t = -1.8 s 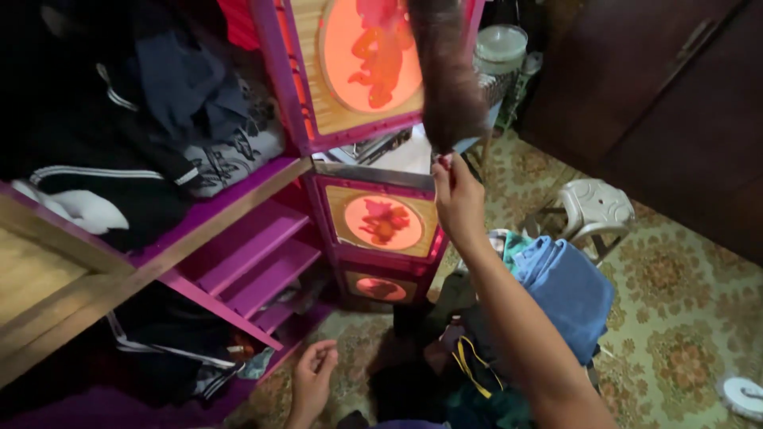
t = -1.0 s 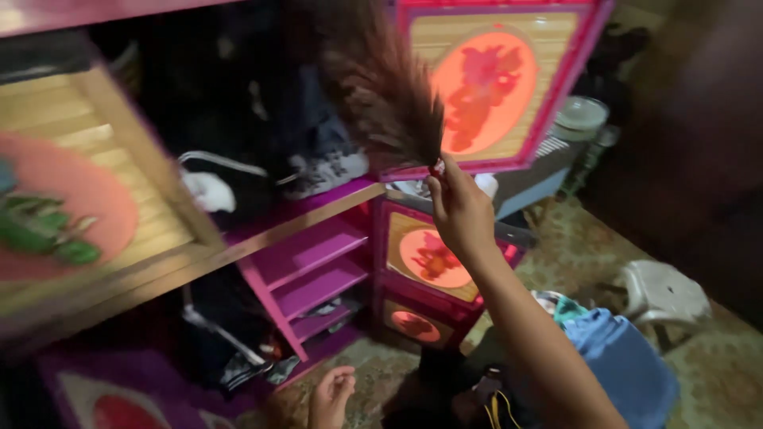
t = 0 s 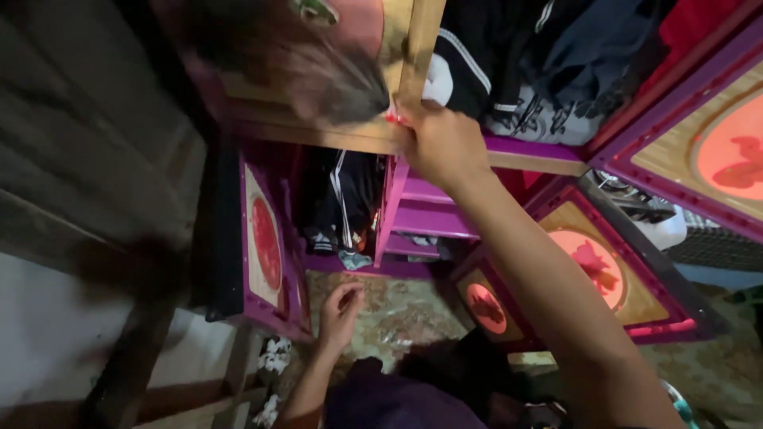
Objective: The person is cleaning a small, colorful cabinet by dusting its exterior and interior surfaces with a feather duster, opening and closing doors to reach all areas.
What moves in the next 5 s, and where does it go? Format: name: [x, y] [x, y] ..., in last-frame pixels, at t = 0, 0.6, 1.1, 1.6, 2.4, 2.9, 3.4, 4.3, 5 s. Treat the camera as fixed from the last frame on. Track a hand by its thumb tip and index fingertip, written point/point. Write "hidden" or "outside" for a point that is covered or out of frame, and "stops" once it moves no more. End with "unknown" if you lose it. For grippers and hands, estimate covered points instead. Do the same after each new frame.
brown feather duster with red handle: [316, 72] [322, 228] [309, 190] [323, 229] [630, 399] outside outside [623, 377] [491, 294]
tall pink cabinet door with two oval panels: [265, 248] [281, 243] [296, 240] [351, 206] [391, 219] [391, 219] [391, 219] [391, 219] [332, 198]
short pink cabinet door with one oval panel: [721, 149] [721, 149] [721, 149] hidden hidden hidden hidden [459, 190] hidden
left hand: [361, 292]/[361, 284] [291, 287]/[267, 276] [329, 290]/[296, 269] [346, 292]/[329, 274] [524, 302]/[538, 280] unknown
right hand: [396, 127]/[399, 110] [402, 274]/[399, 255] [357, 232]/[359, 211] [388, 262]/[389, 254] outside outside outside outside [526, 377]/[536, 359]

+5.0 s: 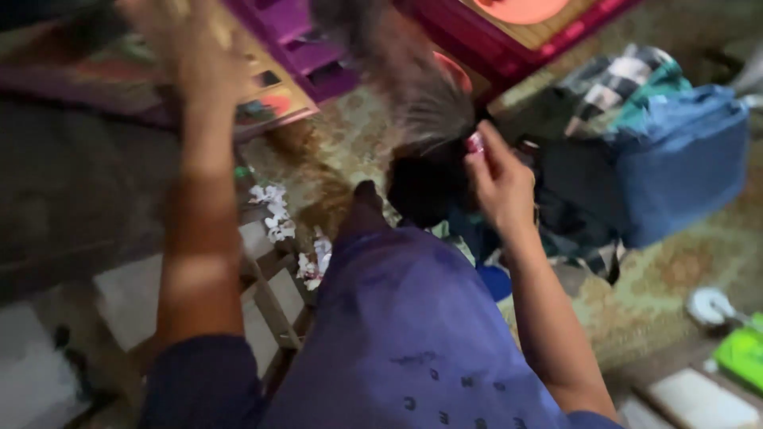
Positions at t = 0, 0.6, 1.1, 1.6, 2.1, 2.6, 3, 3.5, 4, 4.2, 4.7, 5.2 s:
brown feather duster with red handle: [405, 77] [602, 93] [623, 48] [605, 32] [628, 26] [663, 22] [726, 65] [498, 105] [426, 43] outside [417, 63] [429, 21]
tall pink cabinet door with two oval panels: [131, 66] [234, 109] [184, 132] stops
tall pink cabinet door with two oval panels: [507, 24] [507, 24] [507, 24] [507, 24] [507, 24] [507, 24] outside outside outside [366, 19] [359, 32] [348, 19]
left hand: [238, 31]/outside [276, 102]/[230, 77] [430, 167]/[435, 127] [473, 196]/[476, 163] [468, 161]/[483, 124] outside outside [420, 111]/[398, 67] [377, 122]/[333, 95] [365, 118]/[333, 95] [375, 127]/[345, 92] [367, 132]/[347, 115]
right hand: [476, 155]/[484, 128] [575, 163]/[599, 142] [586, 162]/[611, 139] [588, 180]/[608, 156] [600, 167]/[621, 146] [620, 166]/[639, 149] [623, 197]/[642, 182] [521, 210]/[525, 191] [512, 153]/[519, 119] [522, 91]/[530, 63] [427, 156]/[422, 153] [435, 118]/[430, 117]

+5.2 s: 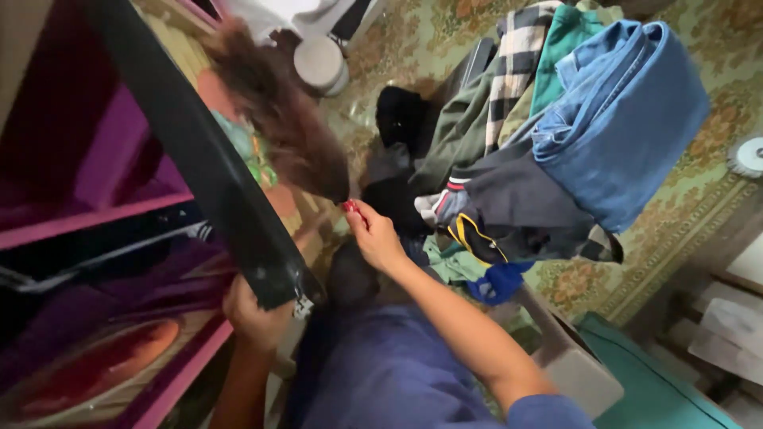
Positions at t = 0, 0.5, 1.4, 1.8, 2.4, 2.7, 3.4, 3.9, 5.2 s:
brown feather duster with red handle: [288, 125] [325, 150] [358, 190] [382, 208] [307, 199] [281, 184] [275, 113] [309, 168] [294, 164]
tall pink cabinet door with two oval panels: [221, 155] [225, 160] [245, 120] [264, 112] [268, 160] [290, 179] [310, 150] [312, 194] [256, 182]
left hand: [288, 278]/[261, 274] [281, 289]/[251, 276] [340, 255]/[294, 238] [356, 238]/[320, 245] [318, 258]/[296, 257] [322, 252]/[298, 245] [371, 231]/[334, 229] [321, 267]/[312, 259] [345, 237]/[346, 236]
right hand: [349, 211]/[347, 204] [341, 200]/[344, 210] [408, 256]/[411, 270] [434, 277]/[426, 273] [428, 284]/[415, 254] [415, 261]/[405, 232] [430, 233]/[428, 194] [438, 253]/[438, 215] [365, 274]/[356, 234]

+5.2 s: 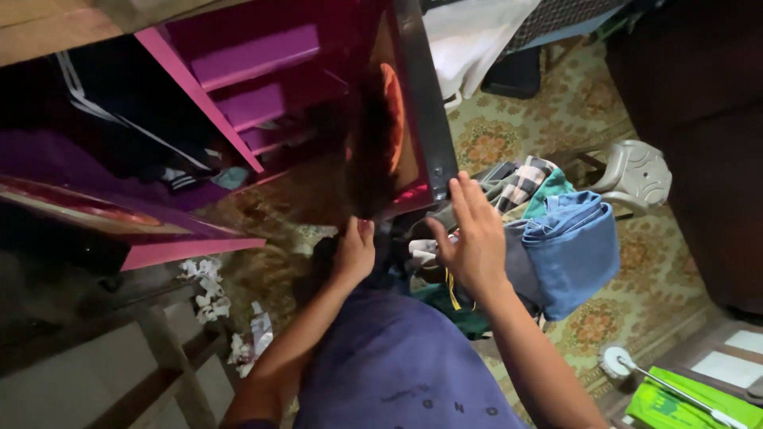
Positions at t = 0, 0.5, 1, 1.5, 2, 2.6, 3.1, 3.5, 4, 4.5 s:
brown feather duster with red handle: [370, 149] [379, 117] [374, 118] [370, 140] [375, 167] [420, 191] [509, 208] [499, 235] [404, 186] [344, 150]
tall pink cabinet door with two oval panels: [399, 119] [412, 112] [421, 107] [416, 113] [442, 122] [466, 132] [466, 132] [476, 144] [408, 125] [362, 116]
left hand: [371, 222]/[366, 225] [384, 184]/[378, 185] [383, 189]/[380, 191] [377, 185]/[373, 189] [376, 208]/[374, 218] [419, 255]/[420, 256] [466, 216]/[472, 189] [513, 177]/[524, 126] [394, 182]/[402, 162] [324, 186]/[330, 151]
right hand: [427, 221]/[453, 181] [467, 196]/[507, 161] [471, 194]/[514, 157] [476, 196]/[515, 156] [510, 177]/[562, 146] [415, 271]/[420, 258] [511, 304]/[518, 286] [497, 306]/[486, 297] [406, 275]/[397, 267] [350, 235]/[344, 234]

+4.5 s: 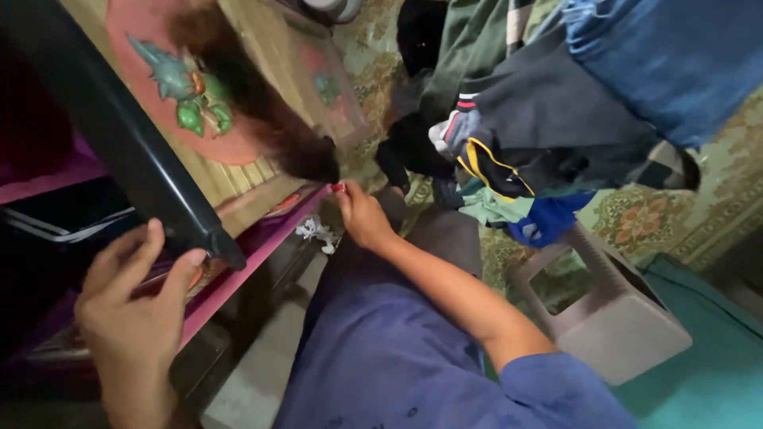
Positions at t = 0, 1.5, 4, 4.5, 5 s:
brown feather duster with red handle: [262, 107] [356, 125] [348, 46] [320, 40] outside
tall pink cabinet door with two oval panels: [191, 101] [187, 74] [281, 14] stops
left hand: [195, 252]/[157, 221] [221, 261]/[188, 222] unknown
right hand: [340, 191]/[339, 188] [376, 160]/[382, 172] [452, 108]/[463, 80] [429, 111]/[438, 88] [366, 111]/[370, 87]

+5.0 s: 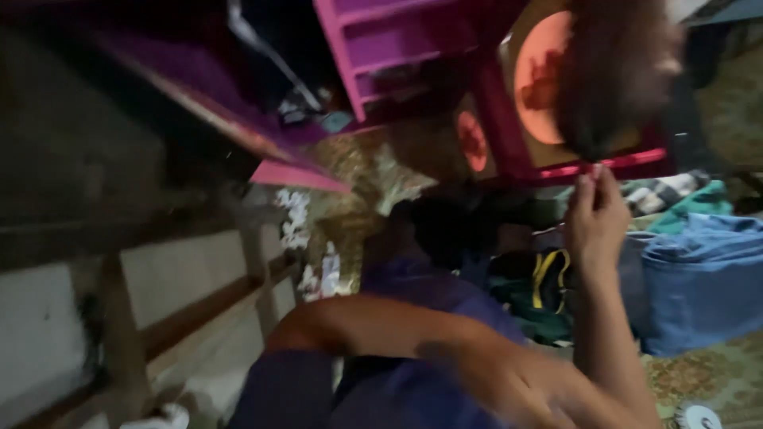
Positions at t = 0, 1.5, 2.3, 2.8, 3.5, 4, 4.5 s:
brown feather duster with red handle: [610, 77] outside outside [579, 46] [631, 207] [652, 240] [616, 174]
left hand: [567, 406]/[629, 415] [384, 21]/outside [431, 113]/[385, 43] [478, 150]/[460, 101] [637, 164]/[626, 140] [680, 149]/[698, 122] [589, 169]/[574, 171]
right hand: [590, 179]/[591, 171] outside outside [568, 214]/[555, 206] [588, 317]/[572, 319] [608, 369]/[595, 365] [611, 316]/[613, 300]

